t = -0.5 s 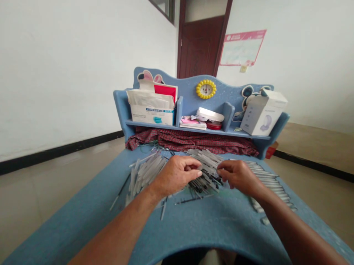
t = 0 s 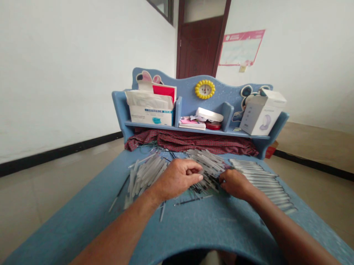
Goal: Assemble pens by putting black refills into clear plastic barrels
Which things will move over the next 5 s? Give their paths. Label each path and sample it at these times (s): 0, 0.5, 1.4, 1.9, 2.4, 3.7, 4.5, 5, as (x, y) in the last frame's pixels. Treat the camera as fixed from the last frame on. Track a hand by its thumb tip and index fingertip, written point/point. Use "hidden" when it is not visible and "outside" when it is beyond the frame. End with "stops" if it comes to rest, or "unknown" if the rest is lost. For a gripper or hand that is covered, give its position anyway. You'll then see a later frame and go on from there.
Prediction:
left hand: (201, 178)/(203, 177) (203, 182)/(205, 182) (206, 183)/(209, 185) (207, 187)/(206, 185) (209, 207)/(209, 204) (210, 202)/(209, 202) (213, 204)/(213, 202) (210, 198)/(208, 198)
right hand: (225, 185)/(221, 186) (215, 173)/(216, 172) (210, 174)/(207, 172) (208, 179)/(208, 180) (214, 195)/(221, 208) (216, 196)/(225, 208) (223, 188)/(232, 205) (226, 180)/(232, 199)

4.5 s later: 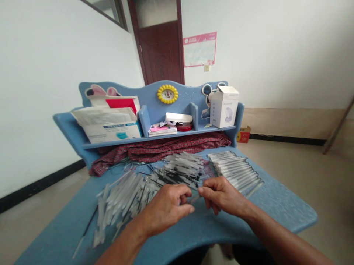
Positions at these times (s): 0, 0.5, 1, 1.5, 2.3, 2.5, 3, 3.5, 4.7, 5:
clear plastic pen barrel: (195, 189) (194, 192) (194, 193) (194, 196) (200, 199) (201, 200) (202, 194) (207, 185) (199, 196) (194, 193)
left hand: (190, 209)/(191, 207) (188, 203)/(186, 205) (190, 202)/(186, 202) (194, 203)/(190, 205) (154, 202)/(159, 206) (154, 202)/(160, 205) (160, 198)/(161, 199) (173, 199)/(172, 199) (194, 211)/(197, 211) (191, 212)/(196, 213)
right hand: (196, 190)/(208, 203) (199, 181)/(208, 197) (200, 179)/(209, 198) (201, 192)/(204, 202) (207, 187)/(211, 200) (206, 188)/(211, 200) (209, 184)/(210, 195) (212, 180)/(209, 183) (200, 193)/(208, 202) (196, 194)/(207, 202)

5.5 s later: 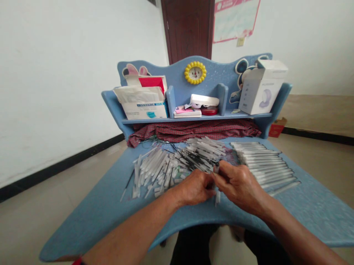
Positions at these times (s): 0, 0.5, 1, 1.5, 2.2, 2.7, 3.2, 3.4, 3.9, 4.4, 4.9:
clear plastic pen barrel: (215, 174) (214, 175) (219, 172) (230, 170) (263, 177) (274, 181) (269, 175) hidden hidden hidden hidden
left hand: (210, 193)/(209, 195) (211, 192)/(212, 195) (210, 192)/(214, 193) (213, 188)/(210, 189) (216, 192)/(216, 192) (215, 203)/(211, 203) (214, 200)/(211, 198) (214, 199)/(210, 197) (207, 187)/(203, 185) (193, 159)/(196, 155) (199, 163)/(197, 169)
right hand: (215, 175)/(225, 184) (215, 176)/(224, 185) (218, 175)/(224, 183) (234, 172)/(237, 181) (268, 179)/(261, 177) (278, 180)/(270, 180) unknown

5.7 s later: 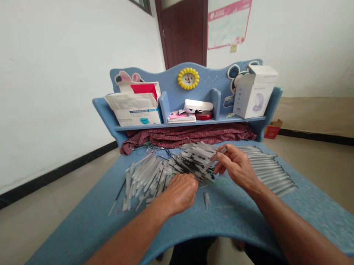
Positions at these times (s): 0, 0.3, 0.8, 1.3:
clear plastic pen barrel: (215, 160) (216, 162) (196, 169) (196, 169)
left hand: (191, 189)/(193, 195) (189, 182)/(191, 187) (183, 157)/(182, 156) (184, 158)/(184, 158)
right hand: (216, 154)/(218, 157) (218, 156)/(217, 157) (200, 179)/(194, 173) (199, 179)/(193, 173)

